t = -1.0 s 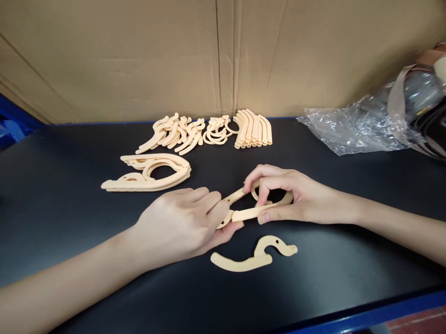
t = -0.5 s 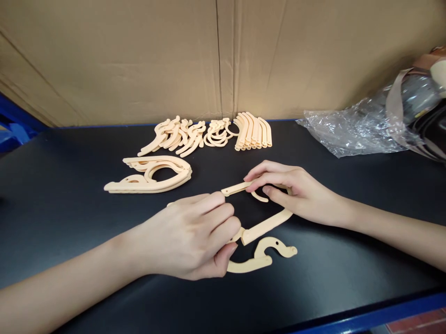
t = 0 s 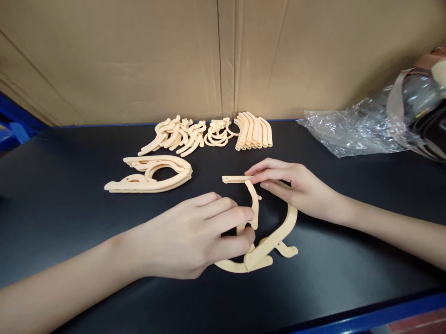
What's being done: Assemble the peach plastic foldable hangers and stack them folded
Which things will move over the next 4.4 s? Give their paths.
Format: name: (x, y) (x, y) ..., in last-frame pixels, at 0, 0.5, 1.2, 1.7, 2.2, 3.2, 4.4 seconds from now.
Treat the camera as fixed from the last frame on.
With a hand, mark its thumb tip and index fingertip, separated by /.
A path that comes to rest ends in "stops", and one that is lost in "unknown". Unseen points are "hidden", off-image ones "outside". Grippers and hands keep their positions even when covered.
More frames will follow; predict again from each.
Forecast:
peach foldable hanger: (268, 223) (260, 218) (255, 205) (253, 206) (235, 224) (215, 218) (222, 217)
peach swan-shaped hanger end piece: (256, 262) (256, 262) (256, 262) (256, 262) (256, 262) (282, 254) (262, 188)
left hand: (222, 228)/(243, 238) (245, 281)/(230, 239) (211, 231)/(246, 232) (213, 205)/(244, 206) (228, 202)/(236, 193) (197, 198)/(222, 200) (238, 239)/(236, 225)
right hand: (263, 184)/(245, 186) (259, 184)/(246, 176) (257, 186)/(244, 176) (264, 187)/(242, 183) (256, 201)/(243, 190) (276, 221)/(276, 243) (267, 192)/(269, 195)

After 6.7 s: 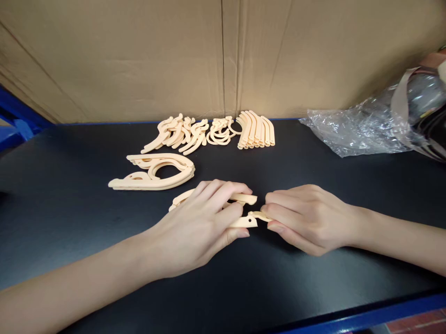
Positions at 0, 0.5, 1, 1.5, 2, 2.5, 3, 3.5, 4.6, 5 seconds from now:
peach foldable hanger: (229, 210) (230, 212) (229, 213) (229, 213) (229, 216) (228, 212) (220, 233) (221, 233) (237, 213) (261, 225)
peach swan-shaped hanger end piece: (263, 217) (262, 221) (262, 223) (262, 224) (263, 228) (273, 239) (254, 249) (257, 247) (250, 203) (268, 206)
left hand: (244, 226)/(247, 218) (245, 228)/(245, 221) (244, 228)/(244, 223) (245, 231)/(245, 223) (246, 232)/(243, 226) (250, 236)/(238, 212) (235, 203)/(236, 184) (222, 192)/(234, 185) (221, 192)/(246, 182) (229, 218)/(256, 188)
right hand: (271, 224)/(272, 225) (267, 226)/(274, 225) (263, 231)/(274, 224) (262, 234)/(277, 227) (265, 238)/(279, 233) (277, 246)/(288, 240) (280, 277)/(263, 274) (260, 292)/(258, 251) (268, 188)/(255, 178) (266, 189)/(258, 183)

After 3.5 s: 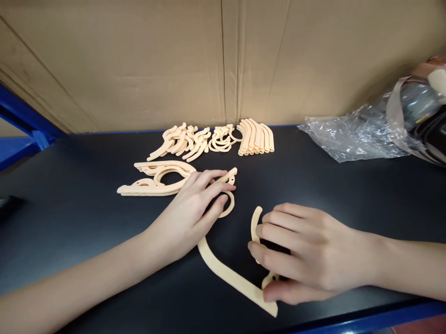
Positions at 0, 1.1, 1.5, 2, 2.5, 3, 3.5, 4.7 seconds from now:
peach foldable hanger: (223, 237) (238, 217) (262, 229) (255, 226) (237, 195) (238, 197) (231, 189) (160, 172)
peach swan-shaped hanger end piece: (258, 250) (250, 208) (267, 211) (260, 207) (231, 182) (233, 184) hidden hidden
left hand: (223, 197)/(235, 191) (223, 198)/(246, 187) (230, 222)/(256, 193) (243, 248)/(253, 198) (233, 212)/(233, 177) (236, 216)/(235, 179) (227, 206)/(233, 171) (152, 187)/(157, 153)
right hand: (260, 294)/(259, 254) (268, 193)/(255, 183) (265, 194)/(257, 188) (262, 196)/(257, 189) (262, 193)/(272, 197) (262, 196)/(274, 200) (272, 185)/(268, 197) (265, 187)/(262, 197)

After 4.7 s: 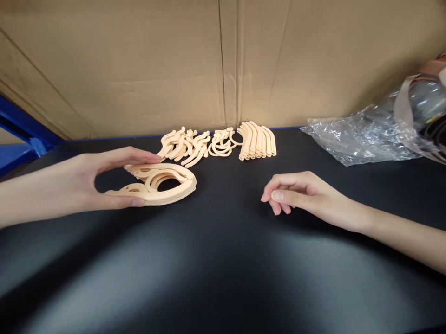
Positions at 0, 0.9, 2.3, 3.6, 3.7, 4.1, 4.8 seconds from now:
left hand: (149, 197)/(155, 160) (150, 198)/(157, 159) (148, 197)/(153, 164) (208, 244)/(221, 235) (206, 238)/(217, 236) (203, 237)/(210, 235) (201, 238)/(204, 241)
right hand: (269, 197)/(265, 207) (267, 200)/(263, 208) (266, 201)/(263, 209) (261, 208)/(259, 214) (258, 212)/(258, 216) (219, 142)/(217, 141) (206, 140)/(206, 139)

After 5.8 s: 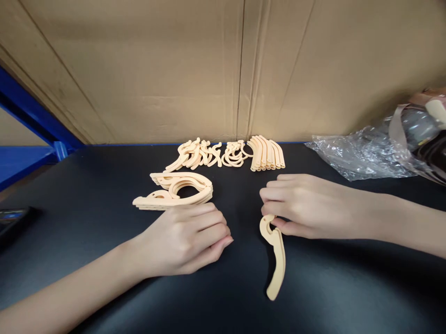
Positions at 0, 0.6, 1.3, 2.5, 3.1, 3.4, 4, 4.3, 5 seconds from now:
peach swan-shaped hanger end piece: (280, 250) (280, 254) (286, 252) (290, 257) stops
peach curved hanger arm: (279, 154) (279, 154) (279, 154) (279, 154) (279, 154) (281, 154) (283, 144) (273, 189) (269, 203)
peach curved hanger arm: (275, 154) (275, 154) (275, 154) (275, 154) (275, 154) (277, 154) (279, 143) (268, 185) (263, 196)
left hand: (227, 236)/(232, 239) (225, 235)/(233, 236) (283, 287)/(281, 254) (244, 233)/(241, 247) (244, 238)/(236, 252) stops
right hand: (270, 219)/(284, 223) (270, 215)/(269, 220) (283, 217)/(277, 215) (282, 165)/(281, 167) (264, 145)/(267, 142) (265, 146)/(267, 143) (273, 141)/(274, 133) (272, 191)/(267, 192) (245, 166)/(245, 164)

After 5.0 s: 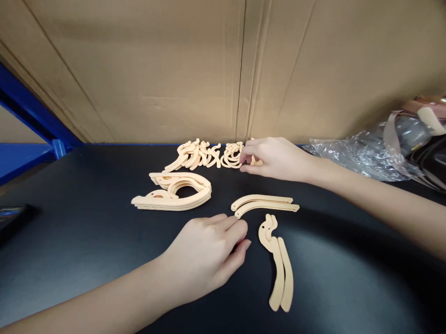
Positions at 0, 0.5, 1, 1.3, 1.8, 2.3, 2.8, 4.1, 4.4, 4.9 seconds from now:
peach curved hanger arm: (266, 205) (266, 205) (266, 205) (266, 205) (266, 205) (267, 205) (268, 206) (210, 249) (238, 227) (236, 224)
peach hanger hook: (233, 160) (232, 158) (231, 145) (266, 205) (281, 181) (289, 179) (286, 161) (284, 197) (284, 197) (288, 196)
left hand: (243, 236)/(235, 251) (242, 239)/(234, 252) (242, 230)/(244, 226) (236, 195)/(244, 192) (271, 194)/(272, 216) (283, 198)/(275, 220) (247, 214)/(233, 221) (241, 188)/(245, 193) (257, 210)/(255, 222) (262, 233)/(261, 239)
right hand: (244, 167)/(244, 166) (230, 163)/(234, 164) (239, 153)/(243, 155) (287, 200)/(280, 205) (286, 212)/(272, 196) (288, 211)/(283, 204) (294, 183)/(282, 170) (281, 217)/(268, 207) (281, 214)/(269, 208) (282, 210)/(273, 197)

